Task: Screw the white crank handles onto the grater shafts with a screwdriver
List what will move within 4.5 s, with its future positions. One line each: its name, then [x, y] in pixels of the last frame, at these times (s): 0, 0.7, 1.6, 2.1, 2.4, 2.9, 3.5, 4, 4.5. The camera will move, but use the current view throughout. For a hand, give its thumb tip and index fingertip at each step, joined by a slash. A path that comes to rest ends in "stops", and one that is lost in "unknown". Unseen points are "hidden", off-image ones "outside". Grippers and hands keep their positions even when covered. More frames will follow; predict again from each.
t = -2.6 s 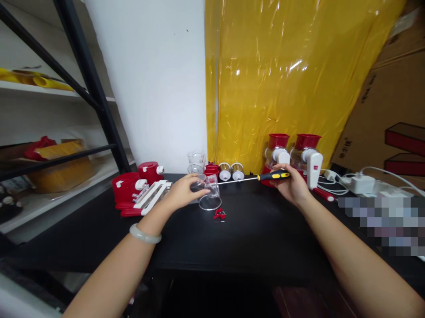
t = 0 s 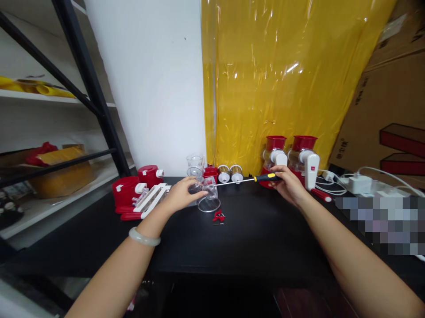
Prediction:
right hand: [274, 174]/[274, 170] [276, 171]/[274, 169] [273, 180]/[271, 168] [276, 166]/[272, 167] [276, 171]/[275, 168] [273, 168]/[272, 171] [277, 165]/[272, 174] [270, 170]/[272, 176] [274, 171]/[276, 166]

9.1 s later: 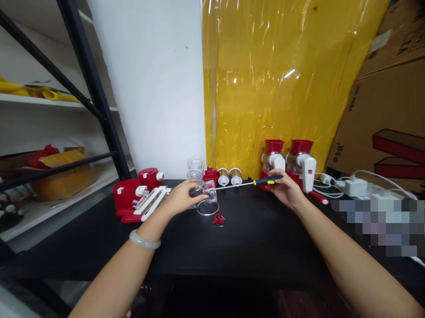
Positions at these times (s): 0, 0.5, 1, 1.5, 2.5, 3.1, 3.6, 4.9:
left hand: [206, 198]/[202, 190] [206, 198]/[202, 190] [206, 198]/[202, 190] [206, 198]/[195, 196] [207, 197]/[201, 188] [207, 197]/[203, 188] [207, 197]/[202, 190] [207, 197]/[202, 192]
right hand: [274, 179]/[273, 174] [274, 178]/[273, 175] [272, 176]/[272, 175] [271, 173]/[269, 180] [274, 179]/[275, 182] stops

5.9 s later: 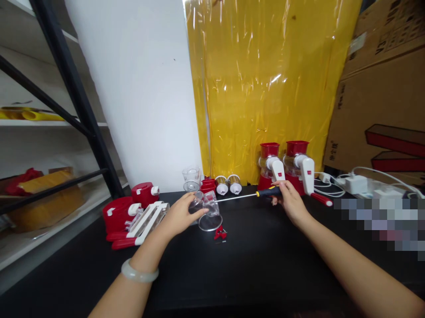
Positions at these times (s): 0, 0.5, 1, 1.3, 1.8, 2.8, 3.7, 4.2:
right hand: [278, 182]/[274, 184] [279, 181]/[275, 187] [280, 181]/[276, 189] [281, 187]/[279, 185] [276, 184]/[276, 187] [279, 191]/[279, 184] [278, 188]/[276, 181] [275, 183]/[274, 183]

